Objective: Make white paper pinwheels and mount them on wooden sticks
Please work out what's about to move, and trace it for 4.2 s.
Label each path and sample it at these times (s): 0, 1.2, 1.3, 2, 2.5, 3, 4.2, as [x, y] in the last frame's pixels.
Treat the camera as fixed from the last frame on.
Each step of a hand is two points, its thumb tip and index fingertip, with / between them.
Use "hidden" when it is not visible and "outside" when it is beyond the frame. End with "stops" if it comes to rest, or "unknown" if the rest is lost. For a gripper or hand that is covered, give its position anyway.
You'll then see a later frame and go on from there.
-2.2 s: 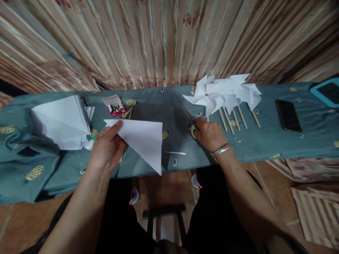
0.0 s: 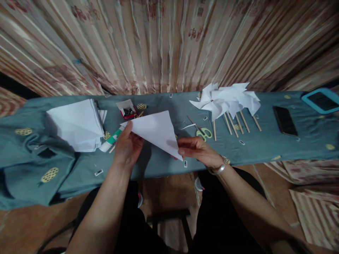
creased white paper square: [158, 131] [182, 137] [182, 148] [179, 153] [179, 153] [178, 156] [167, 172]
left hand: [132, 119]/[136, 120] [167, 135]/[171, 128] [169, 137]/[173, 135] [172, 146]/[176, 136] [171, 145]/[175, 135] [170, 144]/[174, 136] [165, 149]/[172, 153]
right hand: [177, 151]/[174, 152] [193, 151]/[192, 154] [192, 152]/[191, 155] [192, 151]/[187, 146] [192, 150]/[187, 146] [193, 150]/[188, 145] [181, 171]/[173, 164]

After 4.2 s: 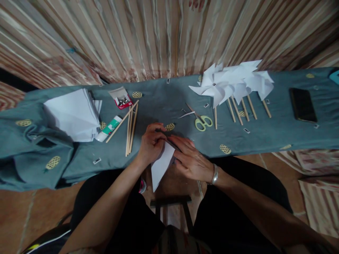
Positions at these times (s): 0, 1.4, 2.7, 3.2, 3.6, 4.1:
creased white paper square: [161, 162] [167, 145] [161, 139] stops
left hand: [159, 139]/[167, 143] [157, 160]/[166, 156] [170, 162]/[171, 145] stops
right hand: [176, 161]/[168, 154] [178, 163]/[170, 158] [172, 136]/[174, 138] stops

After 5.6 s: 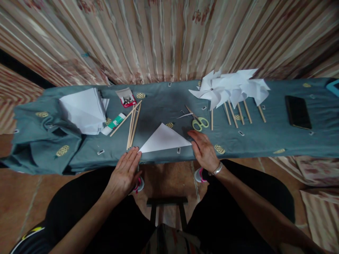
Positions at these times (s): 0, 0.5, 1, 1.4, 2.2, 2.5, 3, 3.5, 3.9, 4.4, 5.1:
creased white paper square: [164, 140] [163, 139] [164, 138] [172, 146] [162, 120] [159, 110] [149, 97] [151, 98] [141, 93] [151, 96] [153, 99]
green-handled scissors: [197, 120] [197, 120] [197, 120] [197, 120] [196, 119] [198, 113] [187, 122] [179, 131] [185, 132] [183, 134] [182, 134]
left hand: [140, 168]/[143, 153] [143, 165]/[140, 148] [142, 157]/[142, 140] [162, 146]/[162, 134] [152, 120]/[150, 116] [148, 111]/[146, 107] [142, 104]/[138, 100] [143, 104]/[139, 99] [137, 103]/[133, 97] [146, 107]/[143, 104] [146, 108]/[144, 104]
right hand: [193, 142]/[187, 133] [178, 145]/[177, 136] [185, 141]/[181, 142] [188, 138]/[182, 140] [199, 124]/[200, 122] [202, 118]/[203, 115] [188, 128]/[183, 123] [177, 136]/[175, 133] [183, 139]/[177, 131] [182, 142]/[176, 134] [180, 142]/[175, 134]

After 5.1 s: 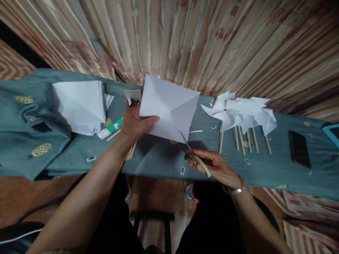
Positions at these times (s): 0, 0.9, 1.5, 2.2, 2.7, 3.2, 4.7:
creased white paper square: [168, 109] [168, 111] [167, 115] [177, 101] [177, 98] [175, 99] [183, 109]
green-handled scissors: [194, 156] [192, 156] [193, 156] [196, 151] [194, 150] stops
left hand: [159, 119]/[157, 112] [158, 118]/[154, 111] [161, 121]/[157, 113] [163, 106]/[158, 103] [160, 104]/[157, 103] [157, 104]/[155, 102] [169, 113]/[164, 111]
right hand: [192, 166]/[184, 153] [188, 166]/[183, 153] [188, 167]/[181, 155] [188, 162]/[181, 149] [186, 160]/[180, 148] [184, 160]/[179, 148] [188, 157]/[184, 146]

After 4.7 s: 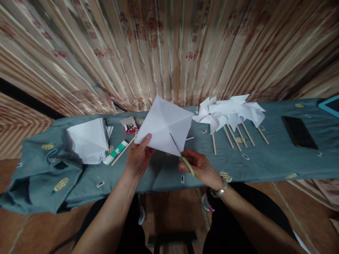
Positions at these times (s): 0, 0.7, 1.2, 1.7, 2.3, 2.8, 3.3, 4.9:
creased white paper square: [165, 126] [166, 128] [168, 129] [167, 128] [150, 126] [170, 156] [185, 132] [167, 119]
green-handled scissors: [182, 157] [182, 157] [183, 156] [183, 157] [190, 172] [200, 149] [207, 136] [192, 165]
left hand: [154, 133]/[151, 132] [155, 135]/[153, 133] [155, 135]/[153, 132] [155, 136]/[153, 133] [137, 130]/[135, 128] [162, 146]/[159, 146] [187, 160]/[185, 143] [175, 130]/[168, 124]
right hand: [178, 166]/[177, 156] [178, 165]/[177, 157] [178, 164]/[178, 158] [177, 165]/[177, 157] [188, 186]/[184, 177] [190, 161]/[191, 148] [194, 141]/[197, 134] [189, 174]/[180, 170]

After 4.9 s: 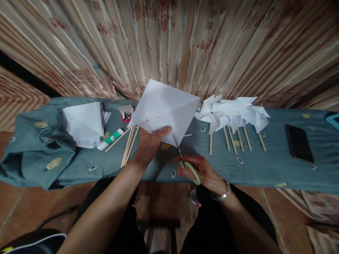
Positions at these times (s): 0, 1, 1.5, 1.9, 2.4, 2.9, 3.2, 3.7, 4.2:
creased white paper square: [165, 112] [166, 113] [165, 113] [165, 113] [166, 112] [170, 116] [171, 117] [172, 118] [174, 120]

